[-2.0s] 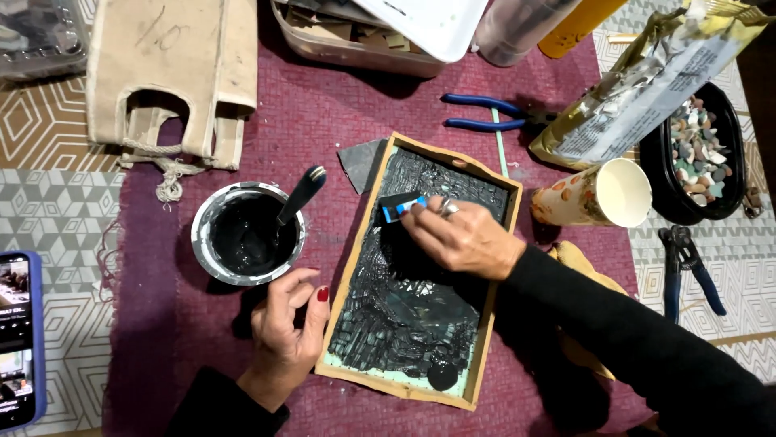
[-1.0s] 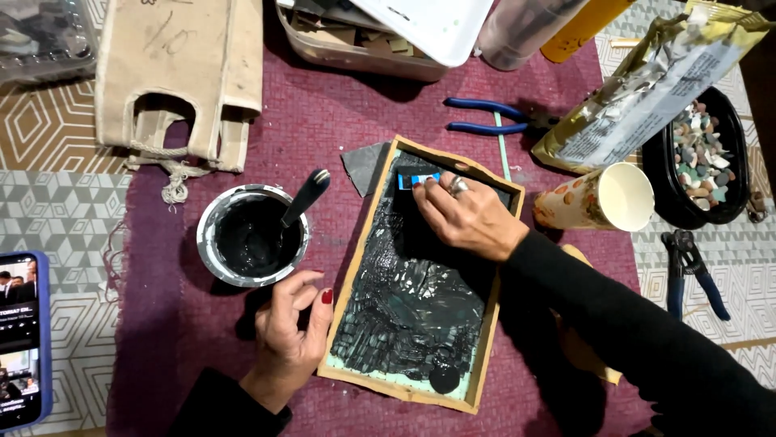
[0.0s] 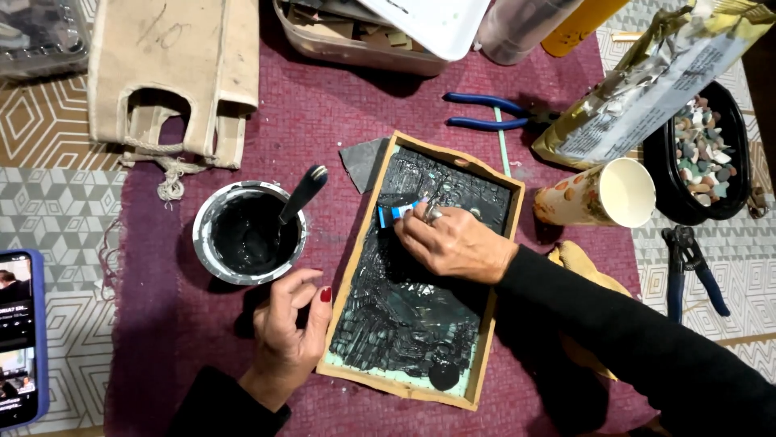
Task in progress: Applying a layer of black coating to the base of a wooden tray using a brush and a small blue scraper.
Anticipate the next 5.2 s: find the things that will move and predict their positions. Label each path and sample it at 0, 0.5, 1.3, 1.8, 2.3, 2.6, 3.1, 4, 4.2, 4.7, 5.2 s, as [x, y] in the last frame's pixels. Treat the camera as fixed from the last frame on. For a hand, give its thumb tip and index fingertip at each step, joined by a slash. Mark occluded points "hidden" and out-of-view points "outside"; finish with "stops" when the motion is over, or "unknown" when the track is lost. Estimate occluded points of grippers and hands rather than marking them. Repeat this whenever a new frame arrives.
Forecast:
small blue scraper: [398, 212] [406, 188] [407, 204] [393, 232] [417, 172] [413, 165] [405, 171] [408, 165] [406, 172] [407, 167] [408, 163]
right hand: [413, 235]/[400, 219] [416, 209]/[406, 193] [421, 223]/[408, 210] [407, 250]/[397, 239] [425, 190]/[420, 173] [417, 181]/[412, 166] [413, 191]/[404, 173] [413, 185]/[406, 170] [413, 192]/[404, 176] [411, 181]/[409, 167] [412, 182]/[408, 169]

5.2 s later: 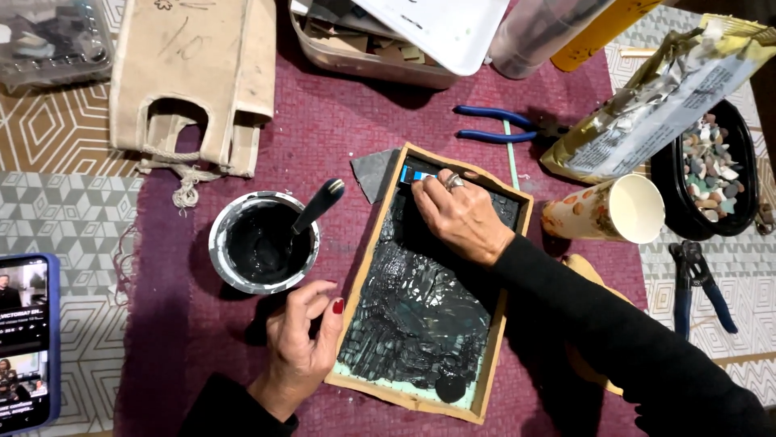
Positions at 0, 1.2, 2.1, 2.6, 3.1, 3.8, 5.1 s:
small blue scraper: [420, 175] [420, 172] [393, 265] [411, 277] [449, 188] [402, 304] [382, 357]
right hand: [422, 193]/[419, 180] [423, 191]/[418, 178] [401, 294]/[390, 277] [440, 277]/[436, 275] [467, 205]/[455, 187] [409, 332]/[399, 309] [398, 376]/[390, 364]

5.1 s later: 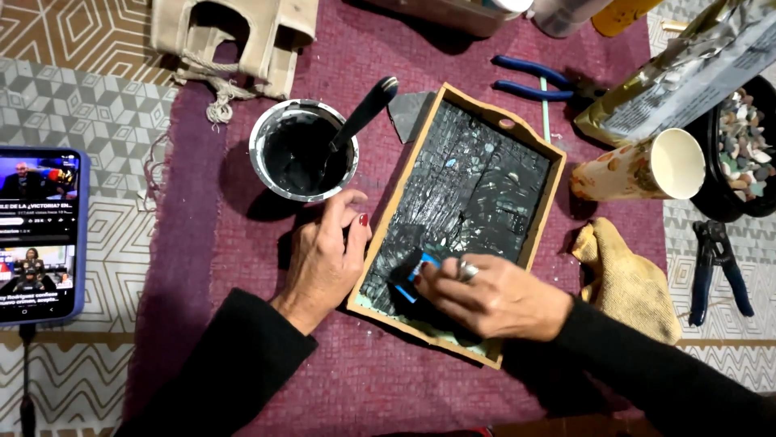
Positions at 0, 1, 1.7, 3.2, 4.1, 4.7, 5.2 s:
small blue scraper: [416, 276] [400, 257] [404, 262] [541, 107] [523, 89] [574, 142] [671, 319]
wooden tray with black-coated base: [462, 225] [462, 225] [462, 225] [462, 225] [462, 223] [467, 259] [530, 281]
left hand: [360, 221]/[366, 200] [360, 221]/[365, 202] [361, 220]/[366, 201] [375, 353]/[376, 348] [404, 366]/[389, 322] [345, 342]/[341, 321] [449, 243]/[432, 215]
right hand: [432, 291]/[422, 285] [406, 267]/[408, 270] [418, 266]/[416, 271] [556, 118]/[553, 120] [539, 96]/[530, 74] [597, 157]/[582, 128] [681, 342]/[672, 316]

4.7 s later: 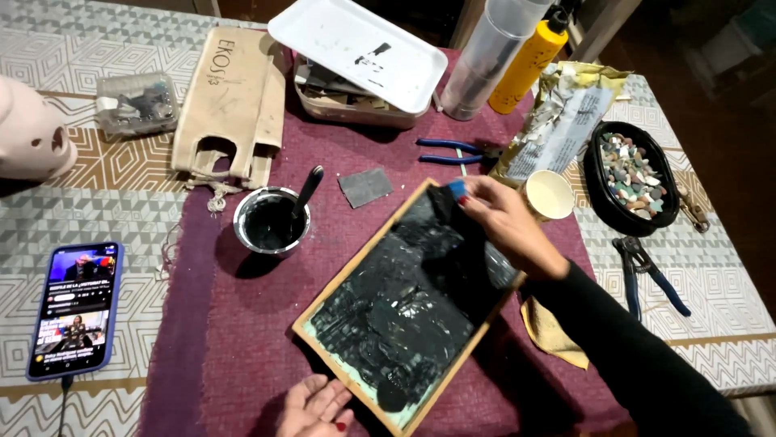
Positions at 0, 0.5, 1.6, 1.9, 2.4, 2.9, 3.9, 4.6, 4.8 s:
small blue scraper: [450, 197] [563, 321] [493, 376] [462, 275] [387, 227] [365, 219] [358, 238] [364, 261] [365, 265]
wooden tray with black-coated base: [415, 303] [446, 304] [417, 292] [404, 297] stops
left hand: [322, 400]/[320, 382] [361, 273]/[351, 257] [413, 180]/[398, 163] [339, 268]/[344, 247] [330, 289]/[328, 254] [331, 293]/[320, 256] stops
right hand: [466, 204]/[454, 187] [574, 338]/[564, 319] [509, 391]/[505, 384] [478, 283]/[475, 262] [403, 229]/[398, 218] [370, 236]/[365, 224] [367, 255]/[358, 245] [376, 276]/[368, 270] [380, 282]/[370, 274]

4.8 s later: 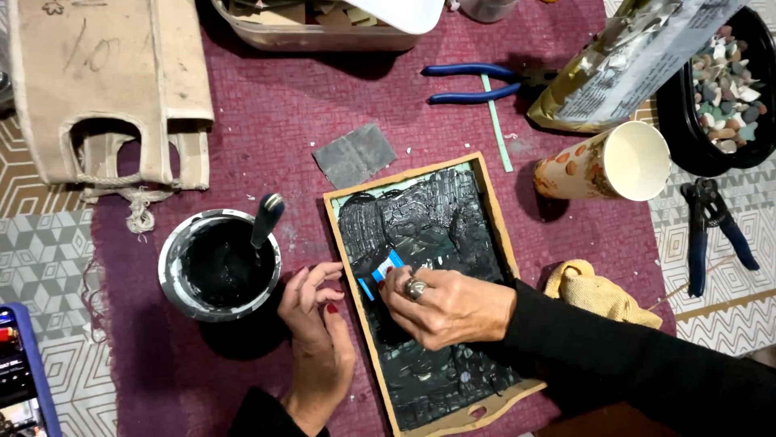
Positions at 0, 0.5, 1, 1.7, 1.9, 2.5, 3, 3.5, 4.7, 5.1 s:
small blue scraper: [381, 273] [386, 222] [376, 213] [368, 219] [362, 217] [355, 213] [353, 218] [358, 223] [360, 229] [369, 216]
right hand: [404, 298]/[389, 288] [402, 244]/[387, 228] [386, 235]/[375, 218] [384, 241]/[369, 227] [376, 234]/[363, 224] [368, 234]/[353, 218] [367, 240]/[350, 224] [375, 243]/[360, 232] [379, 254]/[363, 242] [386, 230]/[372, 225]

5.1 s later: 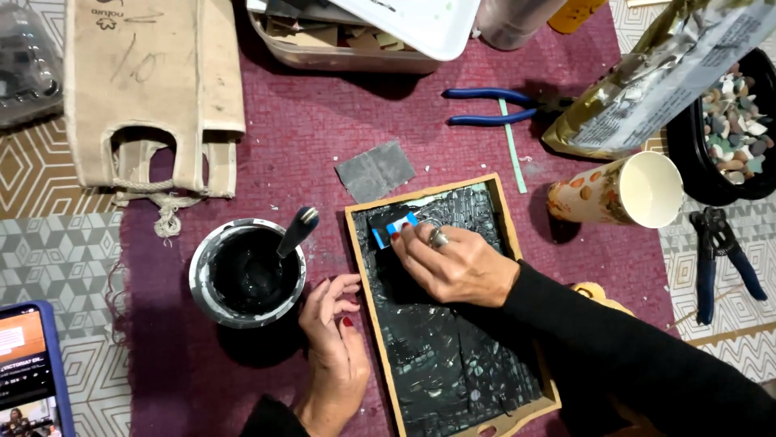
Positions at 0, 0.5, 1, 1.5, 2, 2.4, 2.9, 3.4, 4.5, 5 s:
small blue scraper: [394, 228] [400, 238] [413, 220] [420, 229] [430, 216] [436, 227] [449, 210] [460, 222] [403, 251] [400, 250]
right hand: [410, 242]/[397, 237] [416, 260]/[401, 247] [428, 243]/[414, 230] [441, 256]/[427, 238] [446, 239]/[432, 223] [453, 250]/[439, 235] [464, 232]/[453, 219] [481, 240]/[469, 228] [417, 272]/[406, 258] [413, 268]/[404, 254]

